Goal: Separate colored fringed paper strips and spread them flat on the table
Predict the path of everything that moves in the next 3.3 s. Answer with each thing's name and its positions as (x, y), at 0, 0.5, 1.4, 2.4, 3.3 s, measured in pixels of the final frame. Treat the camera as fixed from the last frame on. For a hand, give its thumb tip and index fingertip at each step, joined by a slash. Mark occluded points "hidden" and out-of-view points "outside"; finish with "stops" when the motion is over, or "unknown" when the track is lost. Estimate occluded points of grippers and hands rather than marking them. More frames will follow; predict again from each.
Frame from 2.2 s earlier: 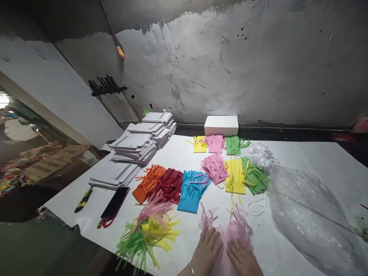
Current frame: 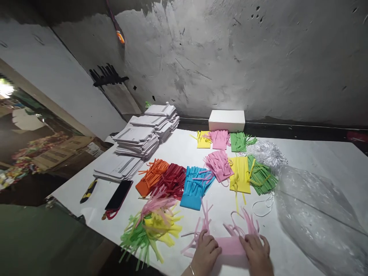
left hand: (218, 247)/(222, 251) (221, 251)/(222, 254) (218, 245)/(219, 243) stops
right hand: (251, 247)/(240, 238) (241, 257)/(230, 250) (232, 249)/(228, 252) (242, 244)/(240, 245) (239, 245)/(236, 246)

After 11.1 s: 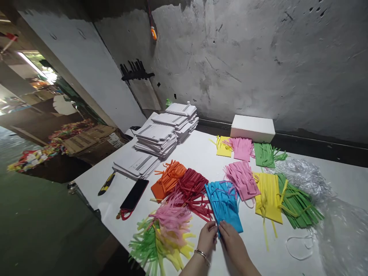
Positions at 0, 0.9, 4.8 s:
stack of blue fringed paper: (224, 206) (227, 206) (224, 191)
left hand: (219, 226)/(216, 223) (231, 234)/(229, 233) (229, 234)/(221, 216)
right hand: (224, 235)/(217, 227) (228, 228)/(226, 227) outside/(287, 267)

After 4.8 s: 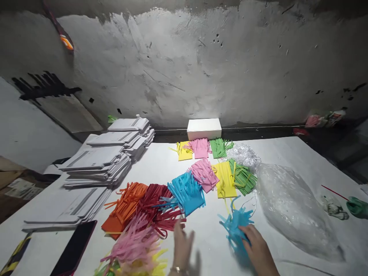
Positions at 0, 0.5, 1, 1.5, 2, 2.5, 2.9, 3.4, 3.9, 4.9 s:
blue fringed paper sheet: (237, 228) (234, 247) (220, 266) (227, 262) (225, 262) (228, 265) (226, 266) (226, 266) (225, 267) (223, 262)
left hand: (195, 229)/(187, 218) (214, 250)/(224, 237) outside/(219, 273) outside/(227, 272) outside outside outside outside outside (210, 257)/(211, 259)
right hand: (245, 236)/(238, 228) (260, 254)/(242, 239) (235, 273)/(223, 266) (263, 261)/(257, 242) (244, 262)/(231, 251) (259, 272)/(250, 261) outside outside outside (233, 259)/(234, 259)

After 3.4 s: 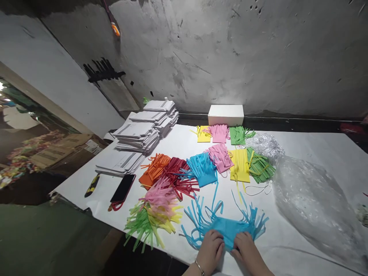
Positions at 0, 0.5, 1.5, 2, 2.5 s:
left hand: (222, 244)/(226, 246) (221, 245)/(226, 245) (215, 221)/(216, 224) (222, 230)/(223, 226) (220, 225)/(223, 223)
right hand: (235, 247)/(234, 250) (235, 241)/(233, 245) (236, 229)/(236, 229) (238, 222)/(237, 228) (240, 223)/(239, 227)

